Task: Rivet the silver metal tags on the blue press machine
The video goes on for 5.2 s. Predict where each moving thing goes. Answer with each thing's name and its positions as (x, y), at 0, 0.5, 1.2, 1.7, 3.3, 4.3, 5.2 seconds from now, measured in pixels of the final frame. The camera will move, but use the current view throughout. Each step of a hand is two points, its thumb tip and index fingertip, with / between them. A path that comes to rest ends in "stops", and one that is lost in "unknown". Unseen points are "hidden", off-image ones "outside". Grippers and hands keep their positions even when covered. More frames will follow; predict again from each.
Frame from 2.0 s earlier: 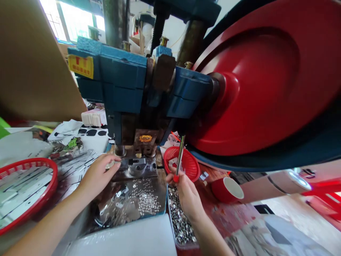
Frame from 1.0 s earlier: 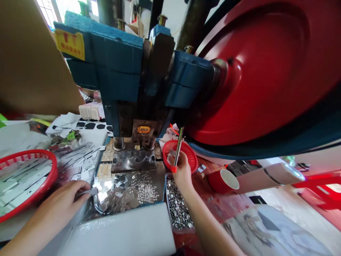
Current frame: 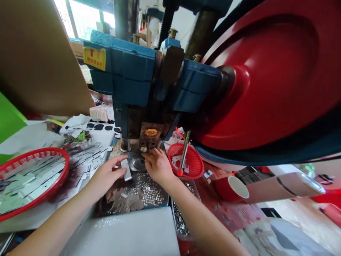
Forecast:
silver metal tag: (126, 169) (135, 170) (142, 155) stops
small silver metal clip: hidden hidden hidden hidden (121, 180) (127, 177) (139, 154)
left hand: (127, 167)/(127, 156) (131, 168)/(133, 168) (130, 162)/(141, 156) (120, 185)/(123, 185) (117, 179)/(120, 174) (125, 177)/(127, 177) (138, 151)/(137, 152)
right hand: (146, 158)/(141, 155) (141, 167)/(136, 162) (145, 153)/(142, 150) (153, 170)/(148, 171) (157, 170)/(156, 171) (148, 158)/(144, 156) (150, 159)/(143, 155)

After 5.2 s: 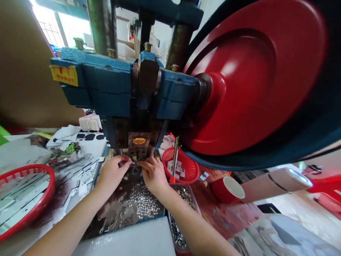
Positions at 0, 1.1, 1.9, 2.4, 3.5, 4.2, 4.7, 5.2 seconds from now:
silver metal tag: hidden hidden hidden hidden (68, 217) (95, 188) (134, 176) (135, 162)
left hand: (130, 159)/(130, 161) (130, 161)/(131, 159) (115, 166)/(115, 162) (88, 205)/(90, 196) (72, 221)/(74, 204) (98, 184)/(106, 182) (130, 175)/(131, 171) (133, 161)/(138, 159)
right hand: (144, 167)/(136, 163) (141, 167)/(134, 162) (175, 172)/(164, 168) unknown

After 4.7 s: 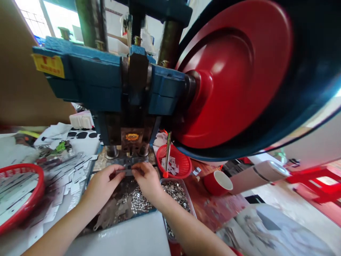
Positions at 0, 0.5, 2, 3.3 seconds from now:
silver metal tag: (128, 172) (129, 159) stops
left hand: (123, 171)/(124, 168) (126, 158)/(131, 155) (116, 190)/(118, 188) (115, 173)/(117, 170)
right hand: (133, 169)/(129, 168) (136, 159)/(133, 156) (145, 171)/(141, 173) (138, 160)/(133, 161)

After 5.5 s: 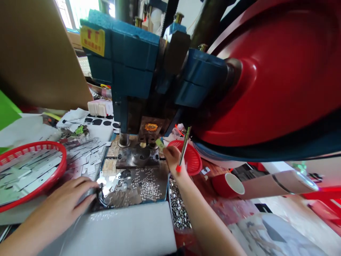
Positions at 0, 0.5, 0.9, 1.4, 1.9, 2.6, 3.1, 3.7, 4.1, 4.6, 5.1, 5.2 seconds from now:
silver metal tag: hidden hidden hidden (132, 161) (141, 150) (136, 163) (137, 161) (133, 159) (141, 153) stops
right hand: (165, 149)/(165, 151) (139, 175)/(137, 176) (143, 156)/(140, 156) (144, 158)/(140, 153) (147, 149)/(145, 149) (141, 163)/(141, 161) (134, 169)/(135, 170) (134, 167)/(135, 165) (147, 152)/(143, 150) (145, 150)/(142, 146) (159, 161)/(155, 161) (160, 161)/(156, 162)

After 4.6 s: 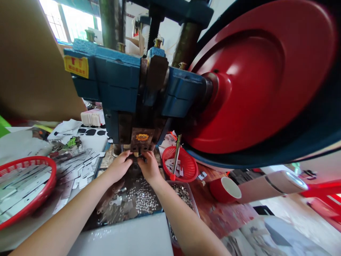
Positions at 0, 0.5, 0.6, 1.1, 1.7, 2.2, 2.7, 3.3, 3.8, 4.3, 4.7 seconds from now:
small silver metal clip: hidden hidden hidden (126, 184) (128, 162) (134, 160) stops
left hand: (132, 157)/(136, 153) (122, 187)/(123, 185) (123, 188)/(124, 186) (123, 187)/(127, 183) (123, 162)/(124, 160) (132, 157)/(133, 156) (131, 158)/(133, 156) (132, 158)/(136, 155) (117, 159)/(118, 154) (88, 194)/(91, 190) (86, 188)/(88, 182)
right hand: (140, 159)/(136, 155) (154, 169)/(150, 170) (155, 170)/(151, 170) (149, 175)/(146, 176) (136, 163)/(133, 161) (142, 163)/(136, 159) (138, 166)/(135, 162) (137, 166)/(135, 161) (177, 169)/(164, 168) unknown

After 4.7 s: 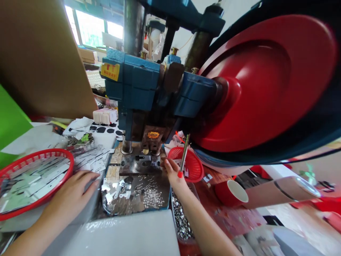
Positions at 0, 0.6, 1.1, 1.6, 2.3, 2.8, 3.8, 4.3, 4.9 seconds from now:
silver metal tag: hidden hidden (108, 169) (132, 166) (144, 157) stops
left hand: (98, 180)/(100, 175) (105, 167)/(102, 169) (102, 170)/(103, 167) (125, 166)/(124, 164) (142, 154)/(140, 153) (136, 155)/(135, 151) (129, 185)/(129, 187) (128, 184)/(128, 185) (128, 181)/(127, 182)
right hand: (165, 159)/(160, 158) (184, 161)/(183, 160) (144, 181)/(142, 183) (148, 160)/(142, 157) (151, 154)/(148, 152) (145, 180)/(143, 183) (143, 183)/(143, 184) (145, 190)/(144, 188) (145, 186)/(146, 188)

